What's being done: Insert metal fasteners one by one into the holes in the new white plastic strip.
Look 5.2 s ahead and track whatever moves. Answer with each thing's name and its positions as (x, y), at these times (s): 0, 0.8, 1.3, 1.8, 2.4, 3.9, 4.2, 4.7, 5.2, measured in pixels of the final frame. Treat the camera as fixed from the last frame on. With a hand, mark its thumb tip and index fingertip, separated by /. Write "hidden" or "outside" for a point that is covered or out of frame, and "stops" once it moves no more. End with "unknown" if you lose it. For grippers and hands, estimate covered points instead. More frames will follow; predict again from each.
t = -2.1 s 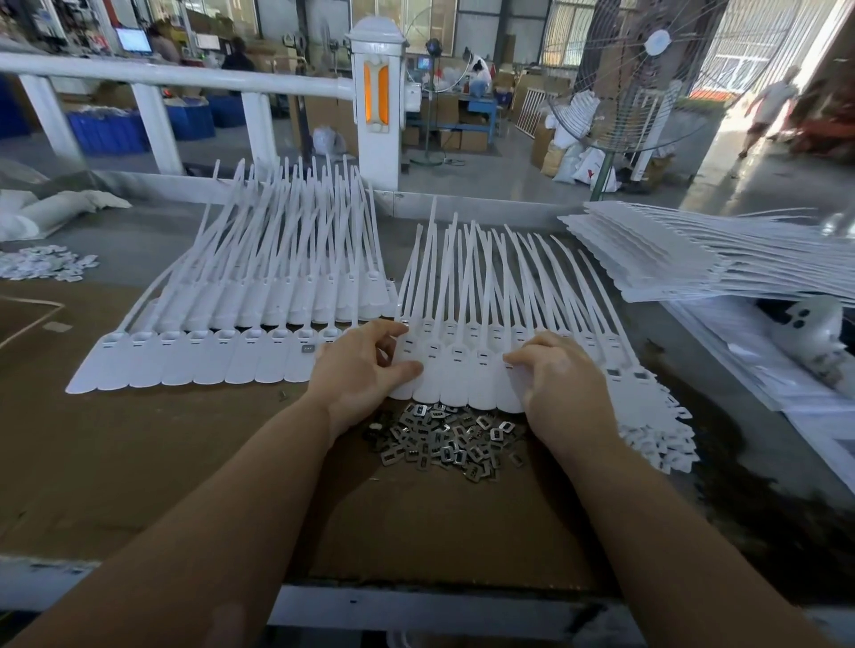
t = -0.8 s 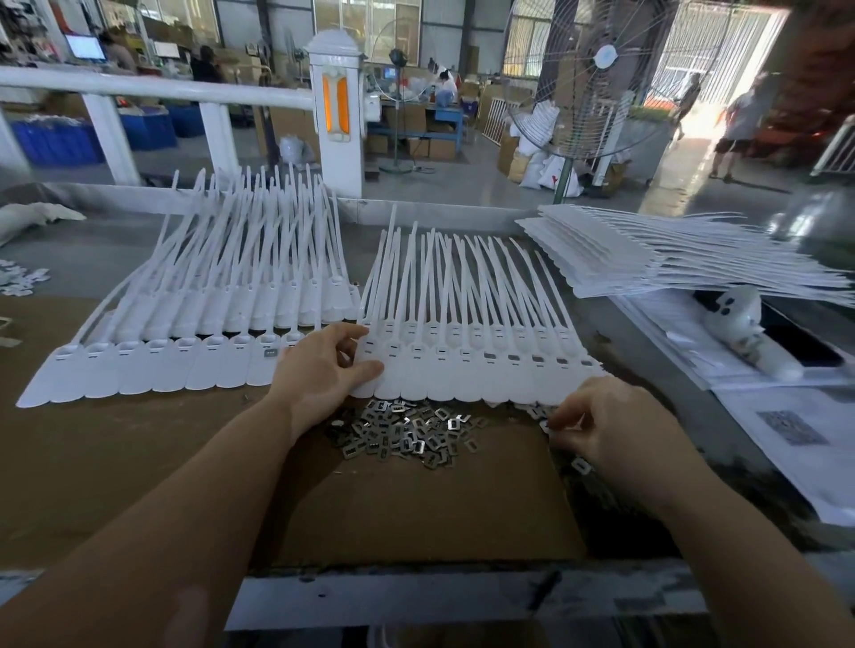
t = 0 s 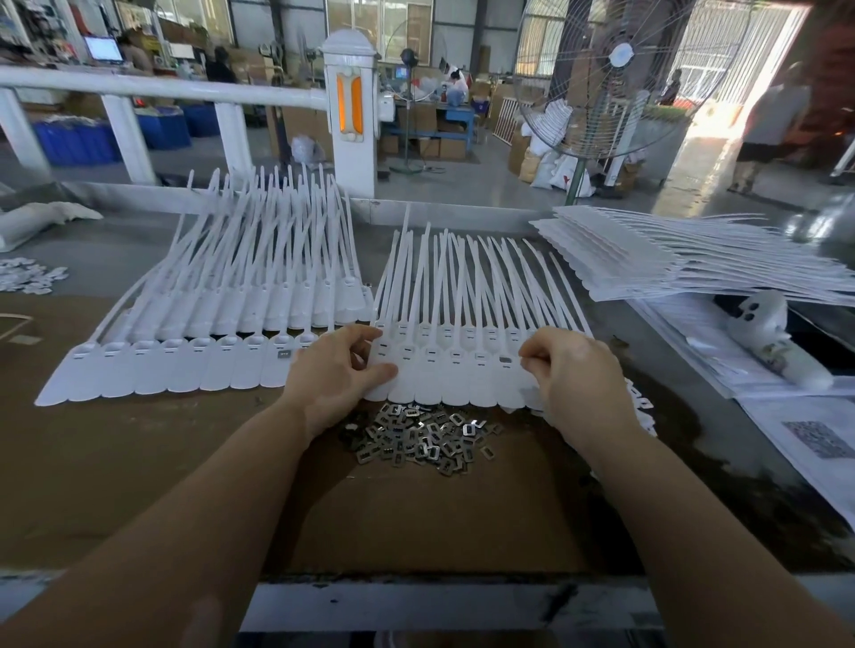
small white plastic fastener: (539, 402) (503, 359) (504, 359) (502, 359) hidden hidden hidden hidden hidden
right hand: (527, 349)/(519, 347) (523, 360)/(514, 352) (526, 368)/(513, 360) (523, 363)/(510, 354) (521, 361)/(509, 353) (528, 365)/(509, 364) (530, 368)/(511, 365) (526, 363)/(506, 358) (525, 363)/(505, 350)

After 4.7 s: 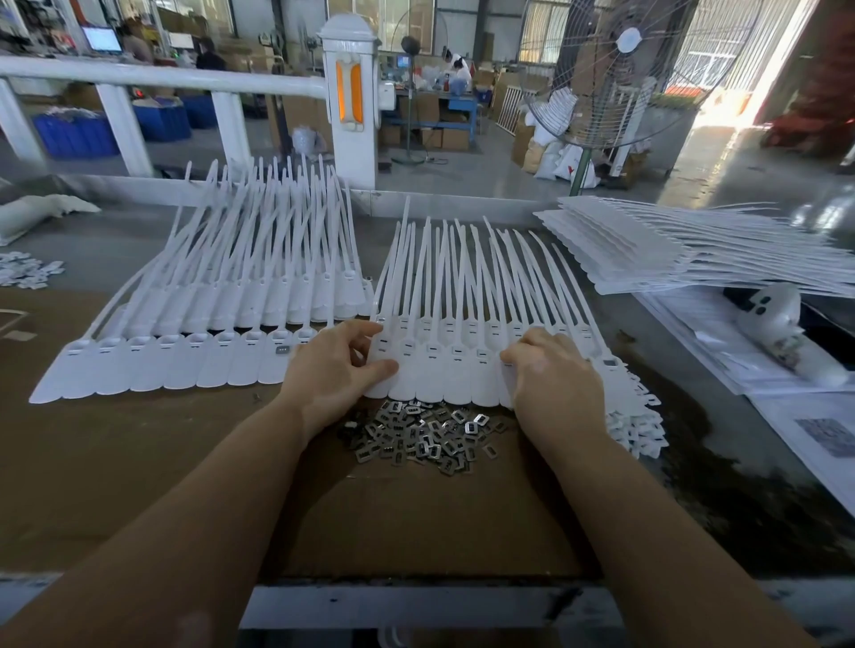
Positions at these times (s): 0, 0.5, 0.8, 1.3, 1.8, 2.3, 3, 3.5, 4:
small white plastic fastener: hidden hidden hidden hidden hidden hidden hidden (584, 387) (541, 346)
right hand: (531, 358)/(511, 353) (530, 358)/(510, 345) (540, 330)/(530, 318) (552, 304)/(532, 313) (605, 304)/(565, 326) (569, 331)/(556, 358) (580, 467)/(578, 459) (578, 382)/(580, 386) (554, 337)/(542, 337)

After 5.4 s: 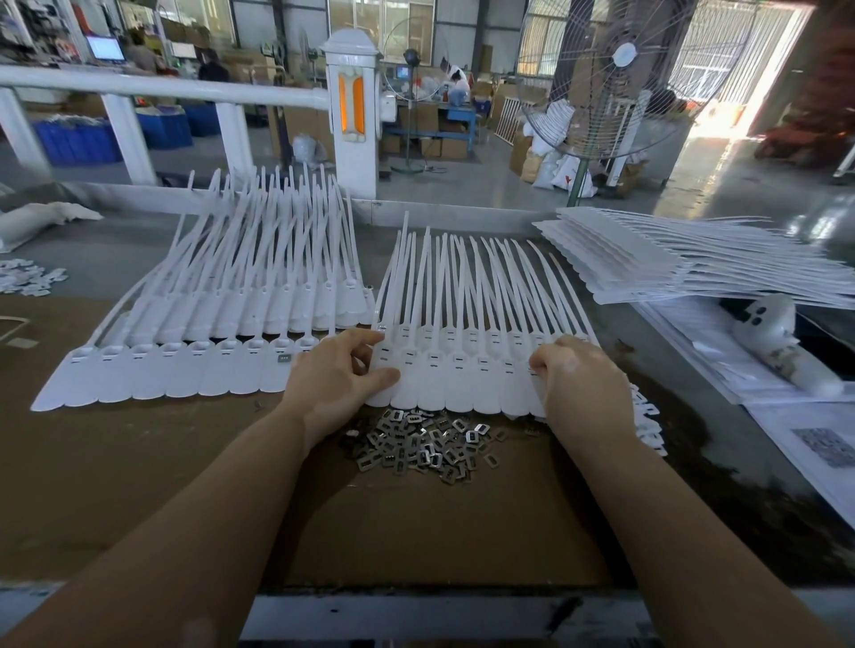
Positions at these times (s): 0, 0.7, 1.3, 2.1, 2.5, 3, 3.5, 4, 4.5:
small white plastic fastener: hidden hidden hidden hidden (564, 425) (543, 405) (533, 399) (576, 372) (564, 357)
right hand: (556, 368)/(537, 361) (553, 366)/(535, 361) (571, 370)/(549, 357) (586, 442)/(566, 436) (571, 436)/(555, 427) (542, 408)/(533, 391) (534, 401)/(526, 385) (579, 373)/(571, 366) (571, 347)/(562, 350)

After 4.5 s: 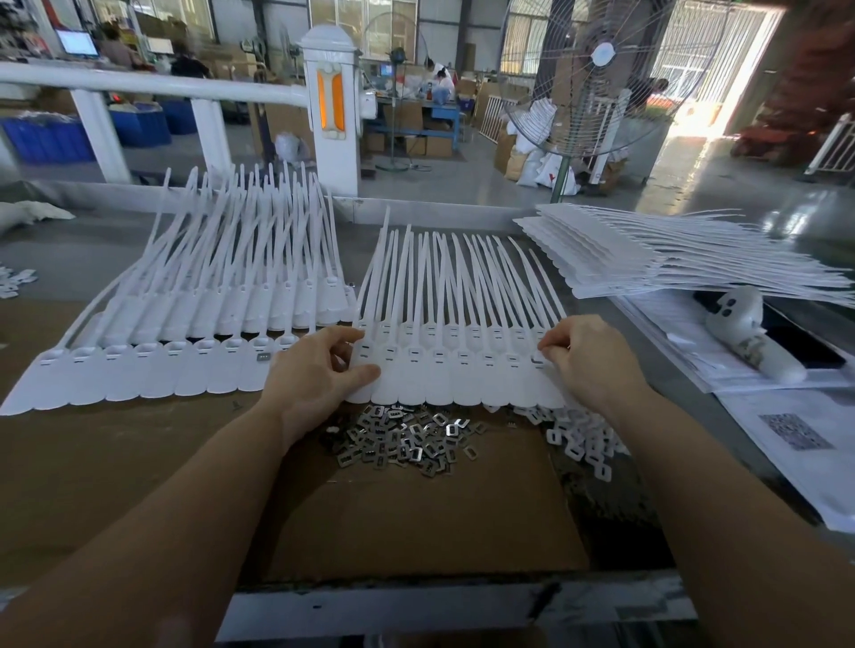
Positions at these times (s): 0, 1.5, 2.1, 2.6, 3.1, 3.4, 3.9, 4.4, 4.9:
small white plastic fastener: (541, 351) (537, 355) (511, 363) (518, 358) (548, 340) (539, 352) (536, 357) stops
right hand: (547, 341)/(539, 345) (541, 348)/(533, 347) (506, 368)/(503, 342) (514, 363)/(512, 338) (550, 340)/(544, 327) (543, 347)/(536, 345) (539, 348)/(530, 353) (542, 348)/(532, 346) (562, 358)/(535, 354)

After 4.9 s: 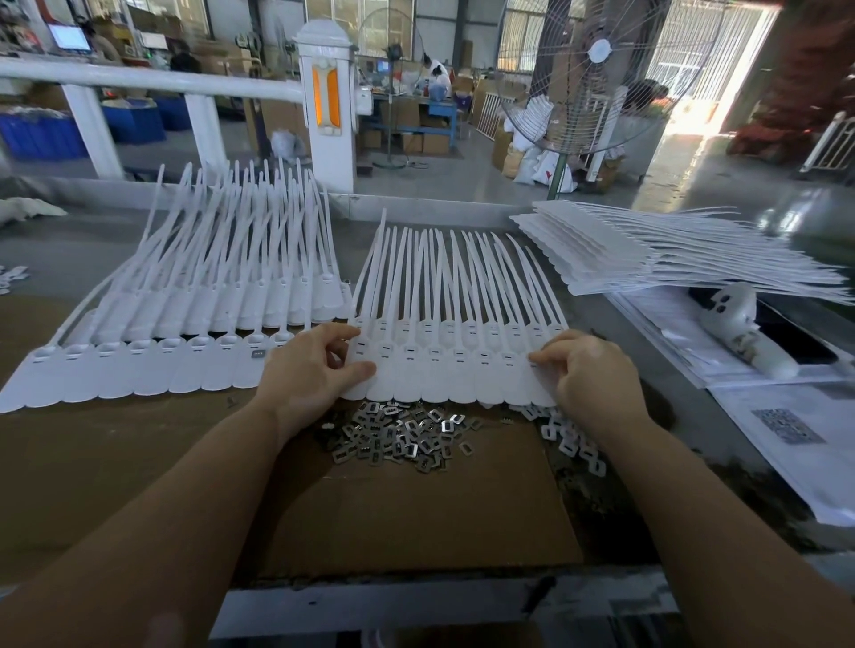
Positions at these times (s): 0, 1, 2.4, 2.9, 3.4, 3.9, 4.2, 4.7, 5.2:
small white plastic fastener: hidden (534, 410) (558, 353) (556, 356) (555, 358) (555, 358) (555, 357) (556, 357) hidden
right hand: (558, 354)/(531, 351) (542, 414)/(532, 408) (564, 348)/(561, 349) (572, 350)/(555, 344) (570, 357)/(563, 355) (568, 352)/(561, 350) (575, 357)/(563, 350) (568, 359)/(566, 360) (571, 355)/(560, 357)

